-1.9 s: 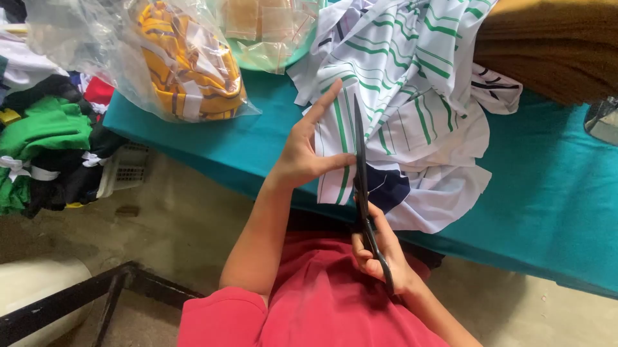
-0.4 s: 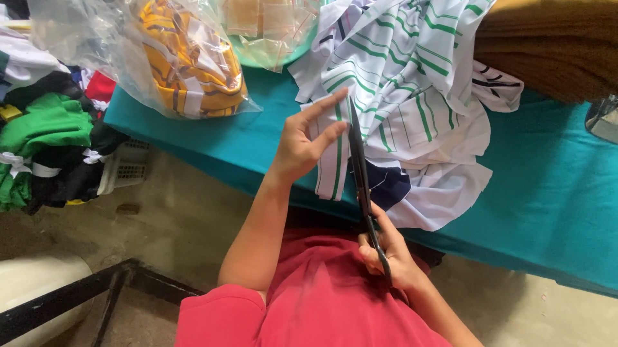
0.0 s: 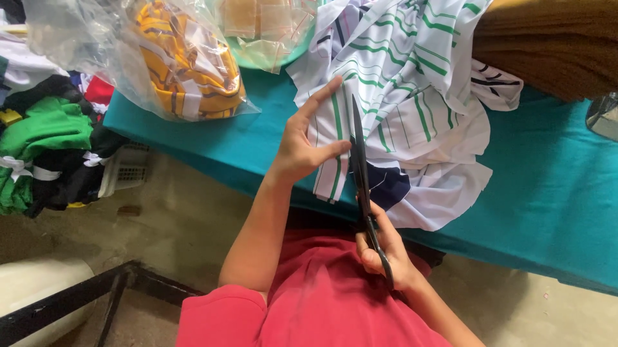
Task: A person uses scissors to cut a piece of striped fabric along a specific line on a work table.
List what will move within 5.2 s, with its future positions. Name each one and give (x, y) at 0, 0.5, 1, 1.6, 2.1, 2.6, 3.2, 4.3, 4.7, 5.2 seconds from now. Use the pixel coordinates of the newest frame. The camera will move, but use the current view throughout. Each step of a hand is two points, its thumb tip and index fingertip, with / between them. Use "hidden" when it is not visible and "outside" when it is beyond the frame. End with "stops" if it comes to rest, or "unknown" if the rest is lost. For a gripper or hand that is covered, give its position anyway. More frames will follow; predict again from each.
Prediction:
left hand: (352, 142)/(339, 82) (360, 157)/(340, 88) (359, 162)/(340, 91) (337, 124)/(339, 97) (352, 154)/(331, 82) (353, 164)/(331, 90) (350, 160)/(332, 93) (329, 134)/(321, 90) (306, 113)/(325, 110) (316, 115)/(331, 103)
right hand: (364, 255)/(361, 197) (362, 257)/(357, 195) (354, 251)/(357, 199) (354, 254)/(356, 200) (362, 259)/(357, 198) (360, 257)/(355, 195) (352, 249)/(357, 196) (361, 259)/(354, 197) (356, 257)/(353, 196) (359, 253)/(352, 192)

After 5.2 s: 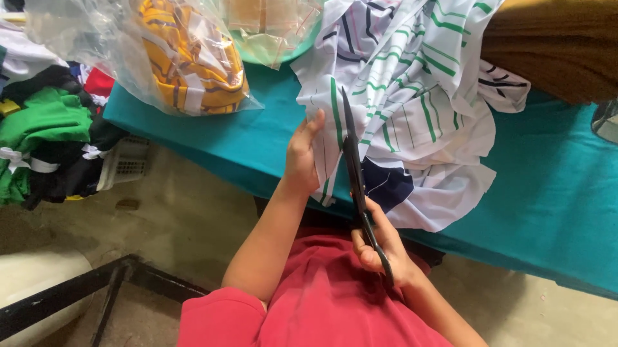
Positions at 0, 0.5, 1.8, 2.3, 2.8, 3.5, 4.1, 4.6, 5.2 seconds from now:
large black scissors: (355, 175) (362, 172) (359, 172) (357, 172) (357, 170) (360, 170) (358, 167) stops
left hand: (321, 113)/(336, 101) (328, 123)/(353, 111) (315, 119)/(329, 115) (318, 128)/(330, 113) (320, 130)/(332, 118) (325, 137)/(335, 125) (318, 135)/(328, 132) (318, 149)/(329, 131) (311, 125)/(325, 101)

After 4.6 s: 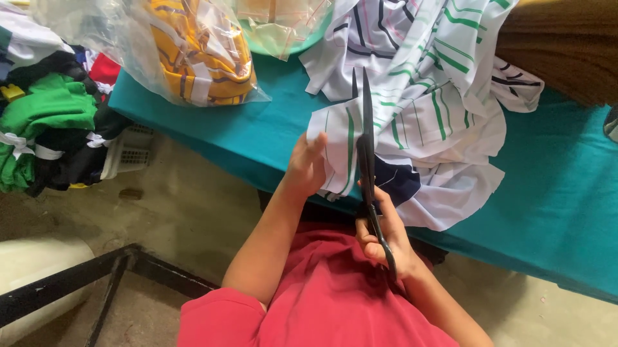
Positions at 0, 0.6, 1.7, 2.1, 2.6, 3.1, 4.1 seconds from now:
large black scissors: (367, 160) (366, 158) (366, 155) (365, 155) (366, 154) (365, 155) (435, 128)
large white fabric with green stripes: (426, 69) (425, 69) (424, 69) (425, 69) (426, 68) (426, 69) (458, 52)
narrow green-striped white fabric strip: (339, 145) (337, 142) (337, 142) (337, 144) (339, 145) (339, 145) (358, 167)
left hand: (325, 144)/(338, 126) (320, 119)/(335, 95) (329, 141)/(321, 112) (331, 143)/(319, 119) (336, 147)/(323, 125) (328, 139)/(334, 120) (366, 143)/(349, 152)
right hand: (366, 257)/(361, 183) (367, 253)/(361, 181) (356, 244)/(359, 177) (350, 239)/(358, 177) (353, 238)/(358, 178) (350, 231)/(357, 178) (486, 162)/(529, 119)

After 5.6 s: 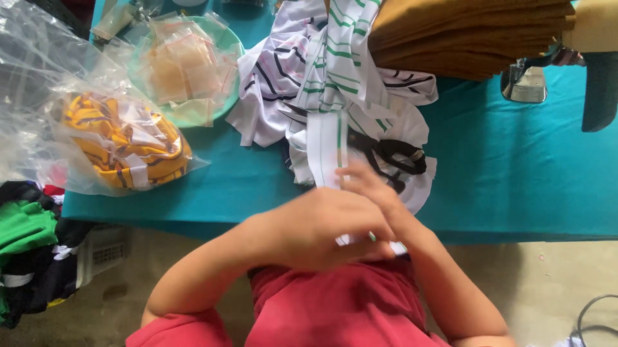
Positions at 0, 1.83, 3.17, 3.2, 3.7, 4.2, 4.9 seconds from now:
large white fabric with green stripes: (346, 82) (346, 82) (346, 82) (346, 82) (346, 82) (346, 82) (333, 95)
left hand: (391, 248)/(384, 246) (336, 199)/(341, 186) (357, 251)/(341, 261) (358, 253)/(341, 261) (382, 200)/(372, 200) (357, 80)/(347, 67) (282, 159)/(287, 158)
right hand: (348, 207)/(342, 182) (506, 221)/(529, 208) (413, 208)/(424, 215) (411, 214)/(427, 226) (442, 141)/(440, 135) (435, 136)/(433, 131) (365, 161)/(377, 140)

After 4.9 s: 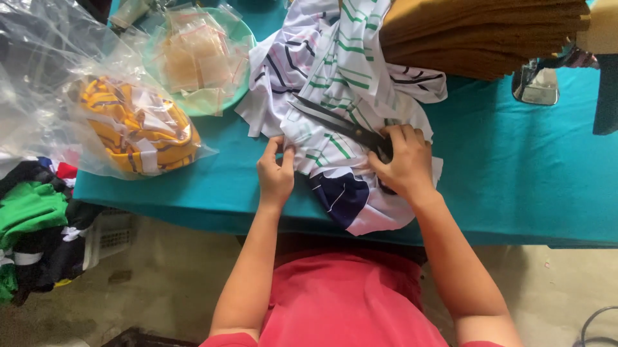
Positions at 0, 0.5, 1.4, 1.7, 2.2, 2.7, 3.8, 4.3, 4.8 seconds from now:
large black scissors: (362, 135) (420, 141) (454, 149) stops
large white fabric with green stripes: (343, 87) (336, 112) (305, 106) (298, 103) (301, 98) (317, 82) (335, 113) (386, 77) (384, 70)
left hand: (289, 148)/(294, 147) (275, 150)/(274, 139) (268, 155)/(266, 155) (298, 170)/(272, 161) (314, 199)/(303, 207) (248, 190)/(250, 189) (261, 194)/(259, 198) (300, 169)/(296, 159) (312, 197)/(292, 159)
right hand: (371, 153)/(384, 133) (435, 167)/(440, 149) (377, 87)/(387, 74) (369, 65)/(365, 57) unknown

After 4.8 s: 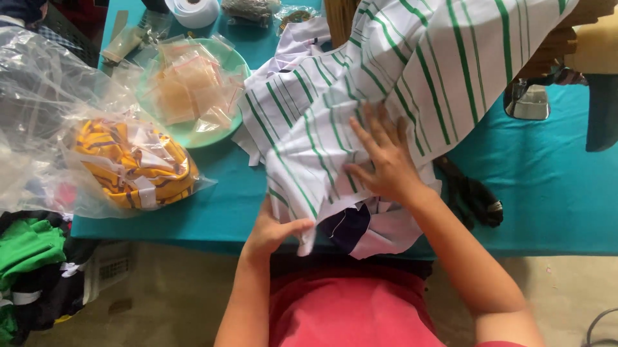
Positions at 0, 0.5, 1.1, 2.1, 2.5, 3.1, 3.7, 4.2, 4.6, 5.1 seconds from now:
large black scissors: (455, 177) (455, 177) (455, 177) (453, 182) (507, 216) (373, 218) (360, 216) (361, 237) (335, 236) (320, 250)
large white fabric with green stripes: (377, 92) (372, 102) (370, 110) (367, 119) (369, 117) (365, 121) stops
left hand: (313, 223)/(291, 185) (293, 202)/(230, 149) (286, 205)/(278, 180) (276, 202)/(280, 189) (276, 203)/(279, 189) (303, 240)/(310, 239) (366, 258)/(354, 282) (294, 234)/(292, 231) (319, 203)/(339, 212) (310, 200)/(320, 213)
right hand: (342, 164)/(348, 118) (344, 172)/(361, 124) (358, 169)/(370, 129) (458, 196)/(469, 174) (499, 243)/(503, 238) (379, 231)/(359, 234) (378, 228)/(362, 240) (372, 252)/(362, 265) (353, 265)/(337, 252) (401, 254)/(406, 240)

